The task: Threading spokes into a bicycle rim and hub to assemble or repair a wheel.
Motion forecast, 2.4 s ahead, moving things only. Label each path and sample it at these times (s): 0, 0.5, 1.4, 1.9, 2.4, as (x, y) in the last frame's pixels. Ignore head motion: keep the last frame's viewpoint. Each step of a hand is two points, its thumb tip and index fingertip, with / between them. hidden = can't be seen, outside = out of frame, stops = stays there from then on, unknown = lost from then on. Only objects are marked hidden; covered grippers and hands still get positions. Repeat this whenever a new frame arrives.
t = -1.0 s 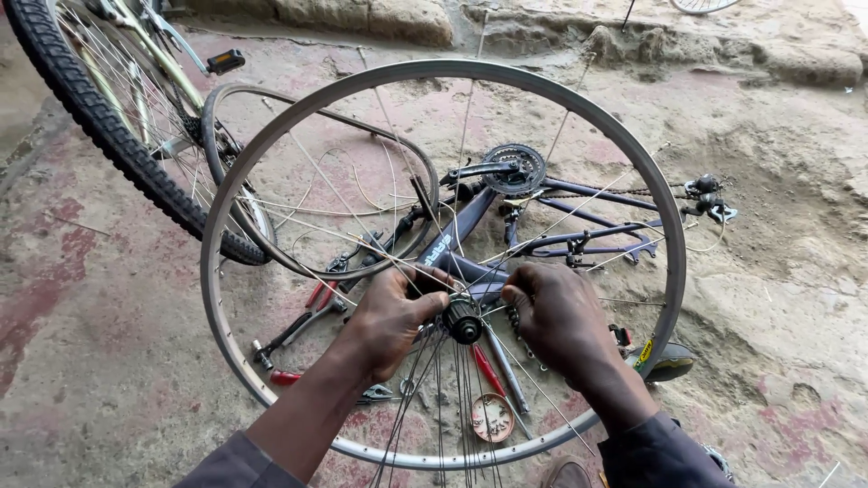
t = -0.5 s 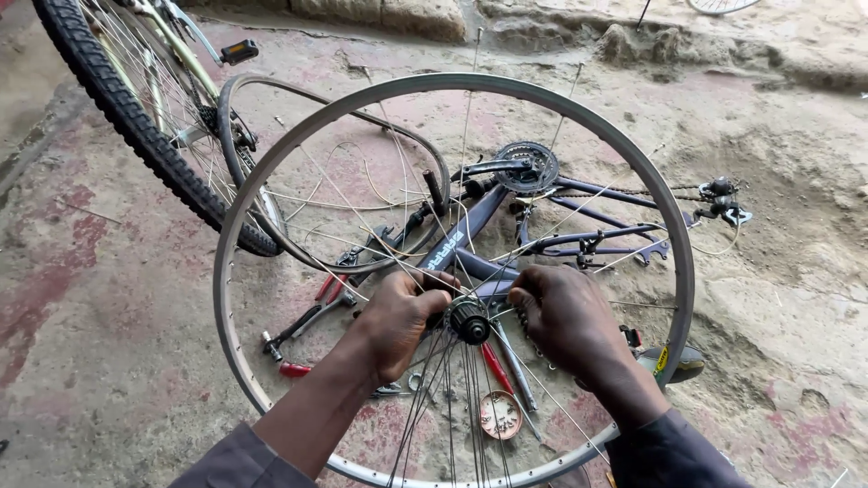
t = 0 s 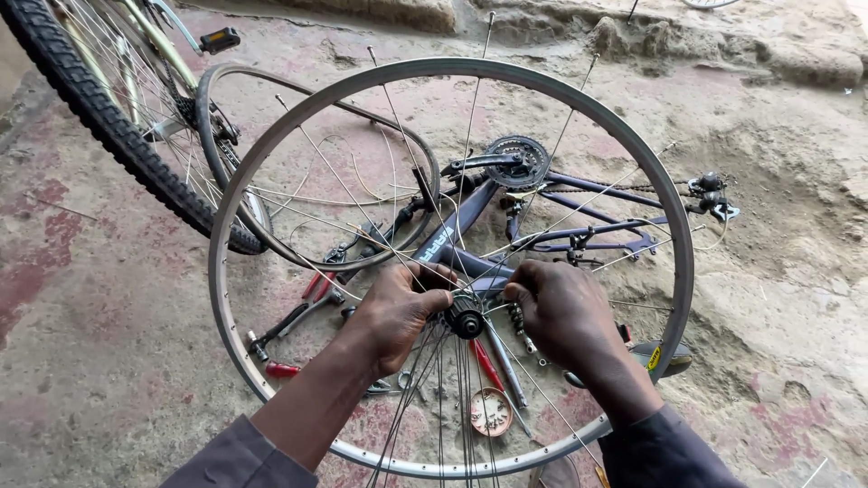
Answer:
silver bicycle wheel with hub and loose spokes: (464, 313) (464, 313) (462, 291) (478, 297) (477, 303)
left hand: (448, 305)/(454, 280) (459, 295)/(461, 278) (447, 271)/(446, 261) (462, 280)/(465, 266) (462, 289)/(465, 273)
right hand: (510, 290)/(511, 300) (511, 291)/(511, 298) (530, 271)/(535, 272) (542, 256)/(524, 258) (540, 259)/(521, 262)

